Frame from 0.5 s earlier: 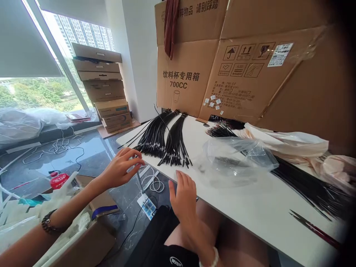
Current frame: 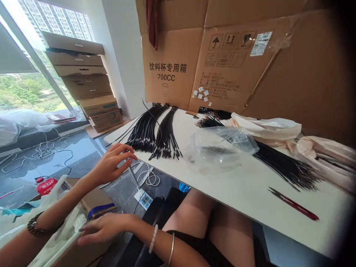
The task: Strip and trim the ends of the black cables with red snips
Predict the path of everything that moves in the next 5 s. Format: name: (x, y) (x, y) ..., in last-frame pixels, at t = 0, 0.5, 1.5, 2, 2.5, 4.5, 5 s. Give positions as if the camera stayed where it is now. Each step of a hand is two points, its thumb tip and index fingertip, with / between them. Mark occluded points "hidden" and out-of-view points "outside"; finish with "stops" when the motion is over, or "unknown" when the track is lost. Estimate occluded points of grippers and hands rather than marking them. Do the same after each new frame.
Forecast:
red thread snips: (294, 205) (294, 205) (294, 205) (294, 205) (294, 205) (290, 186) (264, 119)
single black cable: (158, 124) (158, 124) (158, 124) (158, 124) (158, 124) (174, 74) (245, 48)
left hand: (130, 157)/(136, 158) (133, 184)/(140, 169) (114, 197)/(114, 193) (148, 198)/(149, 188) (145, 194)/(141, 190) (183, 61)/(183, 72) (239, 46)/(253, 52)
right hand: (75, 229)/(83, 226) (156, 192)/(153, 192) (152, 190)/(153, 188) (147, 183)/(143, 182) (184, 214)/(186, 216) (291, 189)/(286, 188) (268, 118)/(256, 120)

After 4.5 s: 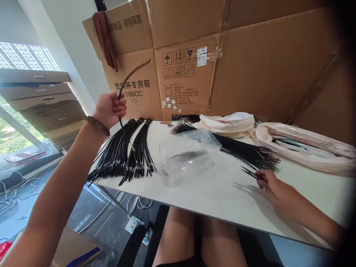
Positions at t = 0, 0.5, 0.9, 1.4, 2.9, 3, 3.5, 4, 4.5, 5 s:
red thread snips: (257, 177) (214, 115) (201, 120) (192, 133) (215, 134) (220, 136) (229, 139) (195, 142) (188, 148) (189, 152)
single black cable: (120, 96) (168, 67) (177, 77) (179, 97) hidden (176, 105) (181, 108) (180, 110) (183, 110) (185, 112)
clear plastic bag: (187, 156) (187, 156) (187, 156) (187, 156) (187, 163) (190, 164) (192, 161) (186, 154) stops
left hand: (125, 84)/(129, 93) (164, 67)/(174, 71) (173, 86)/(180, 83) (176, 100)/(181, 99) unknown
right hand: (257, 180)/(254, 179) (213, 121)/(208, 124) (200, 122)/(200, 125) (198, 134)/(194, 137) (211, 140)/(217, 146) (213, 144)/(219, 147) (224, 145)/(228, 146) (199, 144)/(199, 144) (193, 145)/(200, 153) (194, 153)/(198, 155)

